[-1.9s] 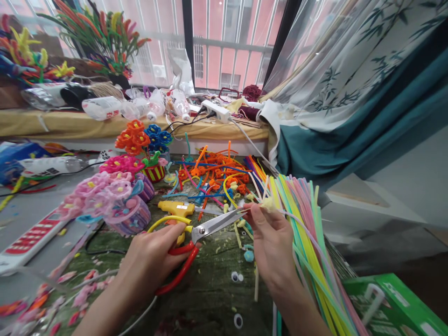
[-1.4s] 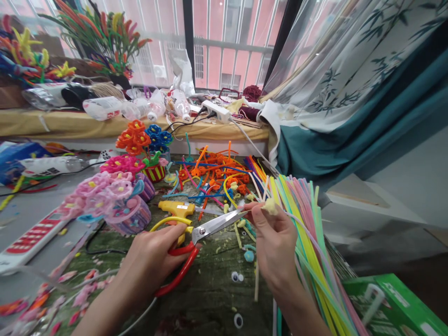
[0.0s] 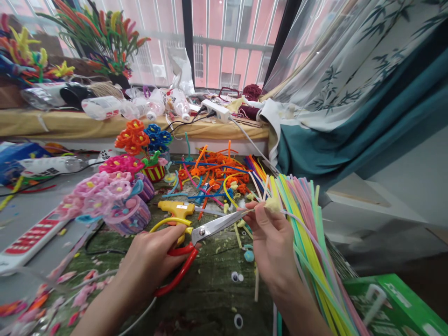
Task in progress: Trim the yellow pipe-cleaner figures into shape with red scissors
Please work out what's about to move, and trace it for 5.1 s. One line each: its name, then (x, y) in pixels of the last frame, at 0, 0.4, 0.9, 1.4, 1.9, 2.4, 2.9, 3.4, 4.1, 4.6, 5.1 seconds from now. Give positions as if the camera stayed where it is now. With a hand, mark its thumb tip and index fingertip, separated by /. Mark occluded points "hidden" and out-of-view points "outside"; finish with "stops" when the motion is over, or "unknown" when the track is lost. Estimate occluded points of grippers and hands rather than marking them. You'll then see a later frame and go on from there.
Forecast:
scissors with red and yellow handles: (199, 233) (200, 233) (192, 227) (196, 231) (195, 230) (196, 231) (195, 231) (195, 231) (186, 220) (184, 225) (180, 226)
pale yellow pipe-cleaner figure: (272, 206) (272, 206) (273, 206) (268, 207) (266, 208) (266, 208) (265, 206) (264, 206) (244, 209) (223, 215) (212, 211)
left hand: (188, 246)/(183, 243) (188, 246)/(180, 246) (191, 242)/(179, 234) (194, 245)/(181, 240) (190, 243)/(179, 240) (190, 244)/(177, 243) (189, 242)/(179, 240) (189, 240)/(179, 239) (195, 236)/(184, 239) (210, 228)/(196, 252) (205, 231)/(190, 256)
right hand: (257, 204)/(255, 208) (257, 205)/(254, 208) (257, 203)/(257, 207) (252, 205)/(254, 209) (249, 206)/(251, 210) (249, 207)/(251, 210) (250, 208)/(251, 210) (249, 207)/(251, 210) (229, 216)/(230, 222) (205, 228)/(212, 231) (203, 223)/(210, 229)

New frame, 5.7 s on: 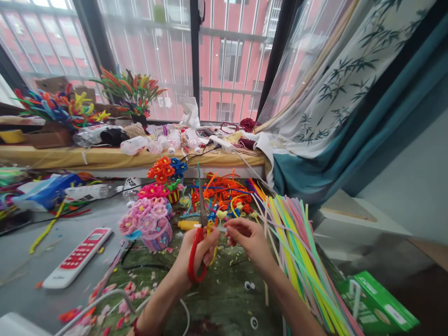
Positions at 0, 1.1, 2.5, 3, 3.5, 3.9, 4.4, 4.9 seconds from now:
scissors with red and yellow handles: (203, 228) (201, 231) (219, 261) (219, 262) (220, 262) (213, 260) (208, 246) (213, 260)
pale yellow pipe-cleaner figure: (222, 216) (237, 233) (262, 224) (263, 225) (263, 225) (261, 224) (255, 224) (261, 227)
left hand: (221, 231)/(211, 252) (215, 238)/(204, 250) (223, 275)/(202, 281) (222, 277)/(203, 283) (222, 276)/(202, 281) (219, 269)/(202, 278) (214, 261)/(211, 258) (219, 276)/(206, 282)
right hand: (225, 227)/(225, 228) (231, 240)/(231, 232) (258, 228)/(261, 217) (261, 228)/(262, 218) (260, 229)/(262, 218) (257, 229)/(258, 220) (252, 230)/(250, 223) (261, 230)/(261, 220)

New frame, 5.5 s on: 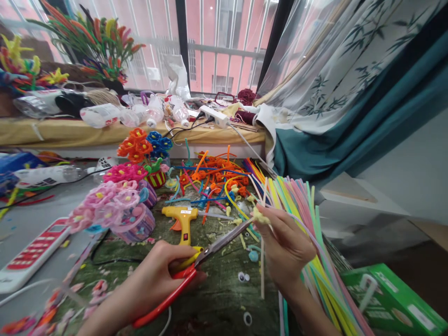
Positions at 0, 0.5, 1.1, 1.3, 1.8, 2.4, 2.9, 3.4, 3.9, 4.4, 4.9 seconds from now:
scissors with red and yellow handles: (202, 256) (203, 256) (203, 257) (202, 257) (191, 239) (186, 230) (181, 222) (187, 232) (186, 231) (183, 232) (182, 231)
pale yellow pipe-cleaner figure: (260, 217) (258, 217) (258, 217) (258, 216) (255, 217) (225, 233) (219, 230) (218, 229) (218, 232) (218, 232) (223, 231)
left hand: (204, 276)/(181, 284) (204, 275)/(183, 287) (205, 274)/(179, 286) (206, 273)/(179, 284) (201, 257)/(191, 265) (214, 244)/(208, 249) (209, 229)/(202, 236) (214, 244)/(203, 243) (215, 244)/(207, 246) (214, 245)/(206, 249) (213, 244)/(207, 254)
right hand: (258, 220)/(261, 210) (256, 220)/(260, 209) (257, 222)/(259, 210) (257, 222)/(258, 210) (254, 223)/(255, 211) (223, 238)/(218, 231) (216, 237)/(216, 240) (221, 236)/(220, 231) (212, 243)/(212, 243) (210, 248)/(213, 248) (211, 245)/(211, 247)

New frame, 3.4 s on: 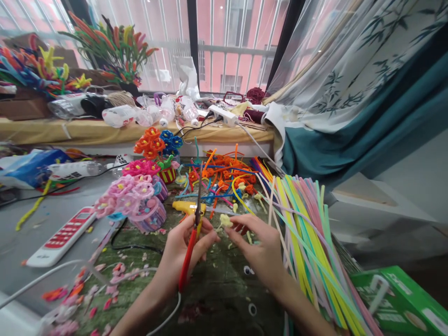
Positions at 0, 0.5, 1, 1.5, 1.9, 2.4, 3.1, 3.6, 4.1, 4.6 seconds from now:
scissors with red and yellow handles: (197, 222) (195, 221) (193, 222) (192, 221) (194, 224) (191, 226) (198, 233) stops
pale yellow pipe-cleaner figure: (225, 221) (226, 224) (225, 224) (230, 223) (231, 227) (229, 224) (232, 231) (230, 227) (229, 226) (228, 224)
left hand: (221, 234)/(211, 234) (222, 234)/(214, 236) (221, 235)/(213, 239) (220, 234)/(214, 243) (222, 236)/(212, 238) (218, 236)/(209, 238) (221, 241)/(212, 242) (226, 243)/(213, 243) (226, 242)/(214, 243) (219, 239)/(212, 241)
right hand: (228, 228)/(227, 224) (220, 233)/(220, 234) (218, 237)/(220, 238) (219, 235)/(219, 238) (218, 236)/(218, 241) (216, 241)/(219, 248) (216, 244)/(220, 246) (215, 242)/(217, 245) (217, 239)/(217, 246) (220, 233)/(222, 239)

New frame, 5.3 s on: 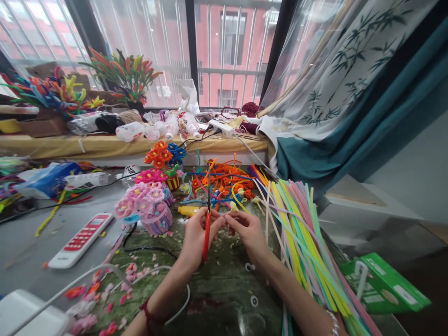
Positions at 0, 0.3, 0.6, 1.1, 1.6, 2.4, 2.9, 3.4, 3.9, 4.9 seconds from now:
scissors with red and yellow handles: (209, 213) (210, 217) (212, 221) (213, 226) (209, 232) (210, 232) (208, 229) (209, 229) (210, 231) (212, 234)
pale yellow pipe-cleaner figure: (233, 207) (239, 205) (238, 207) (242, 205) (244, 202) stops
left hand: (228, 217)/(221, 221) (219, 227)/(210, 231) (218, 230)/(206, 235) (213, 234)/(204, 240) (203, 241)/(197, 249) (203, 240)/(197, 248) (204, 236)/(197, 244) (209, 240)/(198, 239) (207, 241)/(199, 246) (212, 243)/(201, 254)
right hand: (225, 216)/(224, 219) (230, 215)/(228, 217) (230, 216)/(229, 219) (234, 214)/(233, 216) (236, 212)/(236, 216) stops

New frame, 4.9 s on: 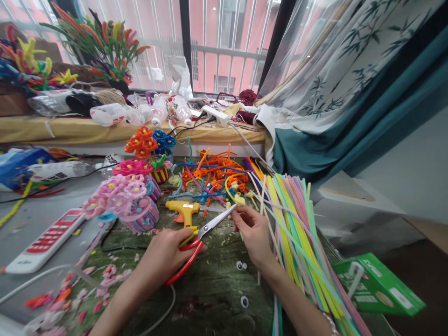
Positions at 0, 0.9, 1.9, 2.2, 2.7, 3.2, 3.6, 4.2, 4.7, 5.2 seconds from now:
scissors with red and yellow handles: (201, 232) (193, 217) (194, 217) (194, 216) (187, 218) (189, 224) (197, 234) stops
pale yellow pipe-cleaner figure: (251, 195) (251, 195) (251, 195) (247, 196) (239, 187) (241, 188) (251, 188) stops
left hand: (201, 243)/(188, 254) (191, 228)/(181, 228) (191, 228)/(180, 229) (191, 228)/(182, 227) (189, 231)/(182, 230) (186, 242)/(184, 231) (202, 249)/(187, 251) (203, 248)/(189, 250) (203, 248)/(190, 251) (202, 246)/(191, 246)
right hand: (230, 211)/(230, 215) (265, 193)/(263, 204) (256, 184)/(254, 184) (245, 193)/(249, 187) (229, 193)/(234, 203) (234, 198)/(231, 200) (242, 194)/(241, 197) stops

